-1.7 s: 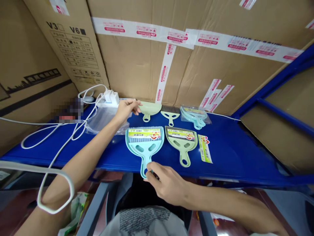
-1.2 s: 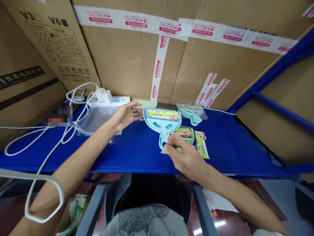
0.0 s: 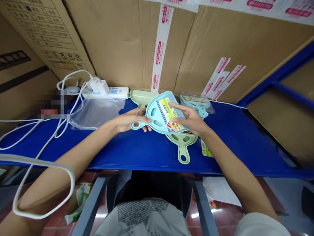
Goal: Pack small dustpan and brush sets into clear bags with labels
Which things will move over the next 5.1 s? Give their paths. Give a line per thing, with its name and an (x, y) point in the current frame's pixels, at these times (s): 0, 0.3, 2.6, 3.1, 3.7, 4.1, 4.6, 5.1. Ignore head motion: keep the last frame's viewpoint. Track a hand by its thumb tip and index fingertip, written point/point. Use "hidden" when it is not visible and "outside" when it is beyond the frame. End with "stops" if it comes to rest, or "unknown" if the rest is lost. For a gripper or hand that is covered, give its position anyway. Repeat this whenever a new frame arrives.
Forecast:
blue dustpan and brush set with label: (162, 115) (162, 112) (172, 102) (170, 103) (170, 122) (161, 140) (146, 137) (163, 108)
clear plastic bag: hidden hidden (100, 114) (130, 139) (131, 145) (132, 160) (132, 146) (150, 106)
left hand: (153, 122)/(156, 117) (150, 116)/(152, 114) (101, 105)/(96, 98) (139, 127)/(138, 127) (146, 132)/(145, 131) (152, 143)/(151, 141) (150, 123)/(151, 113) (140, 100)/(142, 90)
right hand: (171, 120)/(167, 103) (170, 119)/(170, 100) (177, 120)/(191, 85) (179, 123)/(188, 86) (184, 137)/(174, 100) (175, 152)/(157, 117) (160, 151)/(151, 112) (168, 127)/(184, 88)

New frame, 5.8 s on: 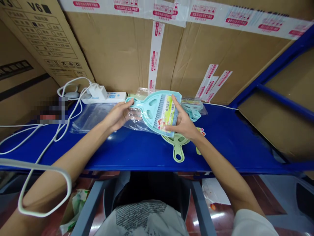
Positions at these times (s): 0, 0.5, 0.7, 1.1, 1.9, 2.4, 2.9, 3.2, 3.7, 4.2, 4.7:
blue dustpan and brush set with label: (158, 111) (158, 114) (158, 114) (159, 110) (156, 111) (182, 104) (193, 101) (190, 102) (187, 102) (186, 101) (190, 102)
clear plastic bag: (149, 111) (154, 114) (155, 114) (156, 110) (161, 113) (183, 106) (196, 102) (191, 103) (189, 102) (188, 101) (191, 102)
left hand: (136, 98)/(135, 104) (137, 104)/(137, 108) (137, 104)/(138, 107) (136, 103)/(141, 104) (135, 103)/(140, 106) (130, 93)/(145, 102) (133, 96)/(146, 105) (133, 98)/(146, 107) (134, 98)/(147, 108) (136, 98)/(147, 109) (137, 100)/(144, 108)
right hand: (163, 128)/(175, 92) (165, 125)/(172, 95) (168, 119)/(174, 94) (179, 102)/(172, 101) (178, 101)/(171, 105) unknown

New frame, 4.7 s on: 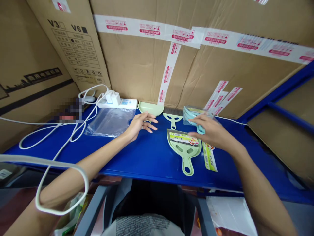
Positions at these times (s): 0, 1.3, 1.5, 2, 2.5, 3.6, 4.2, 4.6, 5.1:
green dustpan and brush set with label: (185, 144) (176, 128) (176, 129) (175, 129) (178, 122) (185, 128) (177, 156) (165, 147) (178, 123)
clear plastic bag: (110, 122) (110, 122) (110, 122) (110, 122) hidden (146, 156) (150, 179) (149, 153) (161, 121)
left hand: (150, 110)/(155, 118) (162, 134)/(166, 126) (158, 133)/(164, 126) (145, 119)/(149, 119) unknown
right hand: (189, 135)/(187, 120) (184, 124)/(183, 116) (189, 122)/(181, 116) (180, 136)/(176, 117) (183, 129)/(184, 109) (190, 137)/(184, 114) (186, 160)/(168, 136) (168, 151)/(163, 126) (178, 131)/(187, 108)

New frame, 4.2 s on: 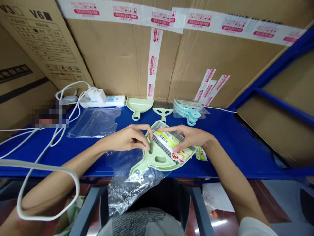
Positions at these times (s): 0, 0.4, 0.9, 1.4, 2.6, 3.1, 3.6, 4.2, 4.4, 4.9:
green dustpan and brush set with label: (164, 149) (151, 141) (161, 114) (162, 115) (161, 117) (161, 115) (159, 118) (166, 112) (164, 113) (160, 118)
clear plastic bag: (132, 176) (130, 149) (143, 113) (149, 113) (146, 110) (141, 110) (140, 120) (146, 103) (148, 113) (145, 119)
left hand: (149, 150)/(151, 152) (147, 136)/(151, 130) (136, 108)/(139, 103) (142, 119)/(142, 110) (132, 104)/(139, 105) (137, 137)/(147, 109) (153, 142)/(155, 119) (137, 110)/(141, 107) (146, 124)/(147, 113) (139, 111)/(142, 110)
right hand: (174, 153)/(157, 130) (156, 145)/(152, 120) (166, 124)/(175, 99) (165, 126)/(175, 98) (165, 125)/(177, 98) (166, 124)/(181, 100) (164, 128)/(175, 100) (168, 122)/(180, 97) (167, 123)/(177, 98) (164, 127)/(170, 102)

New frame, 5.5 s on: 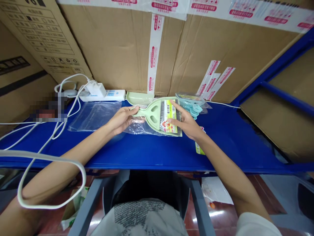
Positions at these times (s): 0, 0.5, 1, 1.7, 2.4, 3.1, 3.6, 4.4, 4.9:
green dustpan and brush set with label: (161, 116) (161, 114) (162, 117) (159, 114) (160, 117) (160, 119) (161, 120) (154, 117) (153, 118)
clear plastic bag: (152, 118) (155, 116) (158, 118) (159, 116) (160, 119) (158, 122) (160, 122) (157, 120) (157, 121)
left hand: (141, 107)/(145, 108) (140, 107)/(145, 108) (140, 107)/(145, 109) (136, 103)/(141, 106) (136, 104)/(142, 107) (137, 103)/(141, 109) (139, 103)/(142, 110) (131, 98)/(135, 107) (131, 97)/(134, 106)
right hand: (167, 120)/(168, 98) (179, 103)/(181, 94) (177, 105)/(172, 106) (179, 107)/(178, 101) (176, 107)/(176, 103) (172, 113)/(173, 101) (173, 110)/(173, 105) (175, 112)/(180, 96) (186, 101)/(185, 101)

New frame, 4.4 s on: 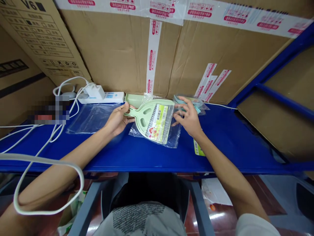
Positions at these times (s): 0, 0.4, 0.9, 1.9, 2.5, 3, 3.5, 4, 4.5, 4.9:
green dustpan and brush set with label: (153, 119) (152, 121) (153, 119) (194, 99) (186, 100) stops
clear plastic bag: (156, 122) (156, 123) (155, 122) (193, 98) (186, 99) (188, 100) stops
green dustpan: (136, 100) (136, 100) (136, 100) (136, 100) (136, 100) (136, 100) (138, 104) (139, 107) (150, 115) (154, 128)
small green brush: hidden hidden hidden (161, 106) (161, 106) (161, 106) (162, 112) (161, 110) (177, 108) (167, 119)
left hand: (130, 100)/(134, 109) (130, 100)/(133, 109) (132, 102)/(135, 110) (137, 105)/(142, 112) (140, 106)/(141, 113) (137, 113)/(137, 113) (141, 116)/(137, 119) (140, 118)/(135, 121) (135, 122)/(141, 116) (138, 125)/(143, 119)
right hand: (173, 114)/(178, 98) (184, 104)/(183, 103) (164, 116)/(165, 112) (191, 90)/(187, 91) (188, 104)/(187, 100) (168, 111)/(167, 107) (166, 126)/(160, 125) (167, 120)/(162, 121) (201, 93)/(199, 92) (180, 104)/(179, 104)

